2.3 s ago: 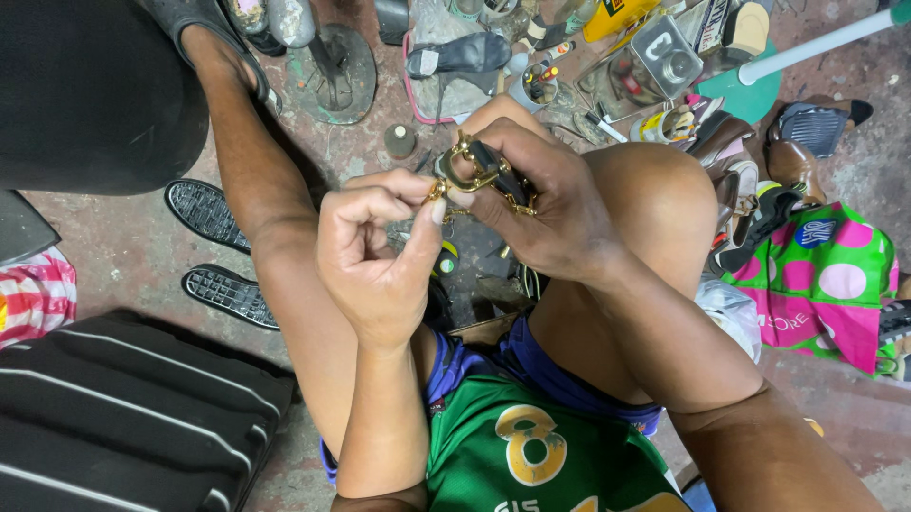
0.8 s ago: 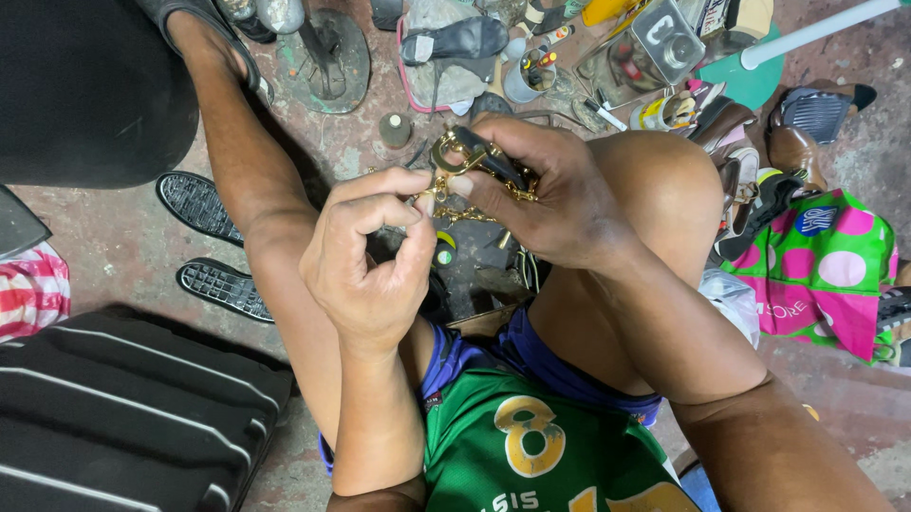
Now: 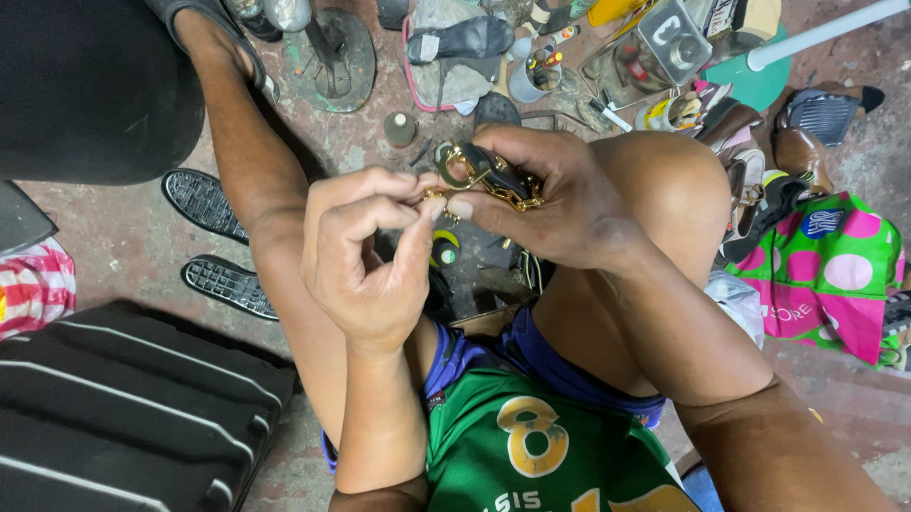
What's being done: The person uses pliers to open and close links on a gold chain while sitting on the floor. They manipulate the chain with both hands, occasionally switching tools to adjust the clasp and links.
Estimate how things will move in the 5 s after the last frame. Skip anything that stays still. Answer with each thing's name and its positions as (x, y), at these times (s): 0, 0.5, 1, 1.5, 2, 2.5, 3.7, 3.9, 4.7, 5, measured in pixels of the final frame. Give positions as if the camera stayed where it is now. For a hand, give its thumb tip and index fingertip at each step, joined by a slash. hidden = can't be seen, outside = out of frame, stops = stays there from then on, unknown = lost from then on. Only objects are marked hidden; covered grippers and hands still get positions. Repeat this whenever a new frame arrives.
gold chain strap with black leather section: (477, 175) (478, 177) (494, 175) (498, 174) (503, 173) (506, 169) (499, 169) (500, 171) (472, 181) (480, 176)
left hand: (433, 196)/(401, 211) (434, 202)/(398, 199) (435, 203)/(410, 216) (446, 206)/(415, 221) (436, 209)/(409, 224) (441, 208)/(401, 199) (439, 198)/(406, 205) (416, 198)/(375, 200) (417, 200)/(376, 198) (422, 200)/(383, 202)
right hand: (455, 209)/(458, 174) (468, 198)/(466, 176) (477, 191)/(476, 170) (474, 193)/(469, 173) (480, 199)/(476, 170) (488, 204)/(483, 168) (468, 197)/(477, 158) (474, 195)/(481, 153) (441, 208)/(450, 174) (461, 195)/(459, 163)

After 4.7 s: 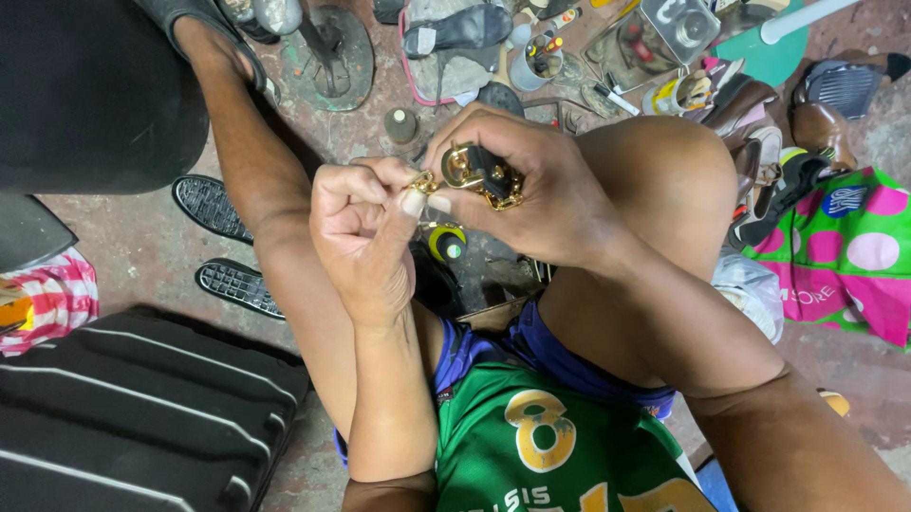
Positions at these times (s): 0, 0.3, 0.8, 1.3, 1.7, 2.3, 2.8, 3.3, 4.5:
gold chain strap with black leather section: (468, 176) (476, 171) (481, 178) (489, 168) (483, 178) (481, 173) (475, 171) (481, 167) (542, 188)
left hand: (415, 197)/(374, 197) (420, 197)/(380, 200) (433, 202)/(401, 194) (433, 199)/(404, 193) (435, 200)/(403, 212) (438, 199)/(406, 214) (427, 178)/(400, 181) (438, 187)/(411, 170) (364, 216)/(330, 213)
right hand: (438, 205)/(445, 170) (458, 190)/(454, 159) (456, 200)/(464, 192) (467, 184)/(478, 184) (461, 199)/(475, 199) (460, 197)/(468, 190) (451, 195)/(464, 175) (456, 190)/(474, 170) (595, 127)/(577, 124)

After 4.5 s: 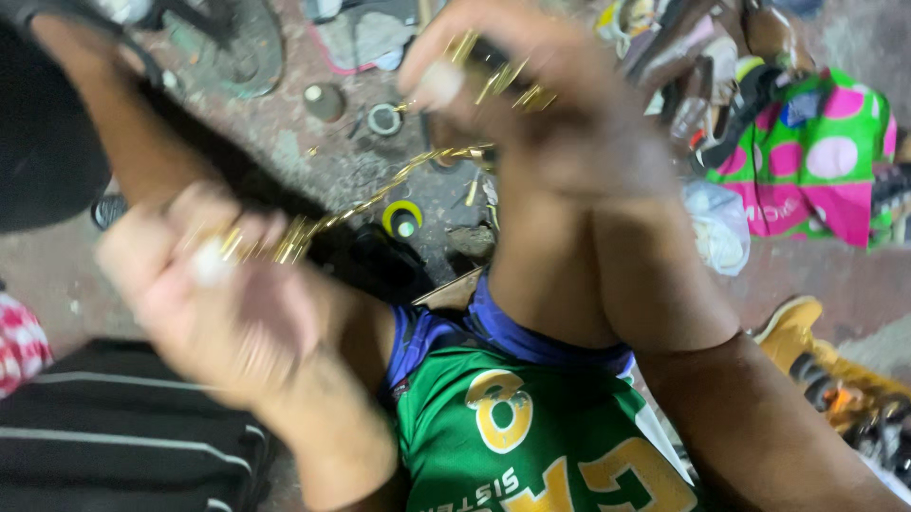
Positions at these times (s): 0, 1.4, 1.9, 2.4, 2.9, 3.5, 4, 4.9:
gold chain strap with black leather section: (406, 171) (365, 235) (348, 175) (287, 188) (217, 177) (160, 184) (177, 179) (162, 173)
pliers with black and yellow handles: hidden hidden hidden hidden (185, 4) (42, 37) (44, 29) (115, 69)
left hand: (214, 245)/(179, 249) (444, 228)/(421, 223) (311, 188)/(286, 190) (234, 181)/(217, 192) (85, 101)/(53, 95) (64, 96)/(29, 75) (59, 72)/(25, 69) (22, 59)/outside
right hand: (428, 92)/(416, 89) (502, 203)/(511, 195) (524, 202)/(536, 199) (557, 132)/(563, 130) (207, 77)/(194, 45) (64, 87)/(56, 62) (63, 62)/(48, 42) (166, 115)/(162, 77)

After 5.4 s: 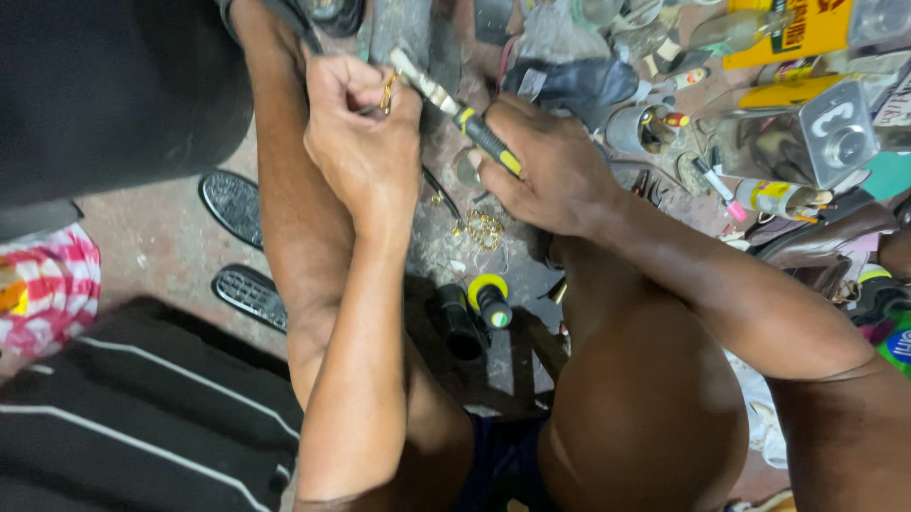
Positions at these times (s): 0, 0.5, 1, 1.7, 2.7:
gold chain strap with black leather section: (440, 192) (441, 191) (444, 194) (447, 202) (477, 235)
pliers with black and yellow handles: (464, 117) (465, 116) (468, 117) (461, 124) (498, 155)
left hand: (397, 81)/(373, 89) (399, 73)/(372, 88) (403, 79)/(376, 85) (400, 87)/(372, 97) (432, 124)/(405, 136)
right hand: (481, 161)/(488, 134) (483, 158)/(491, 130) (482, 158)/(488, 123) (477, 162)/(489, 129) (510, 202)/(519, 162)

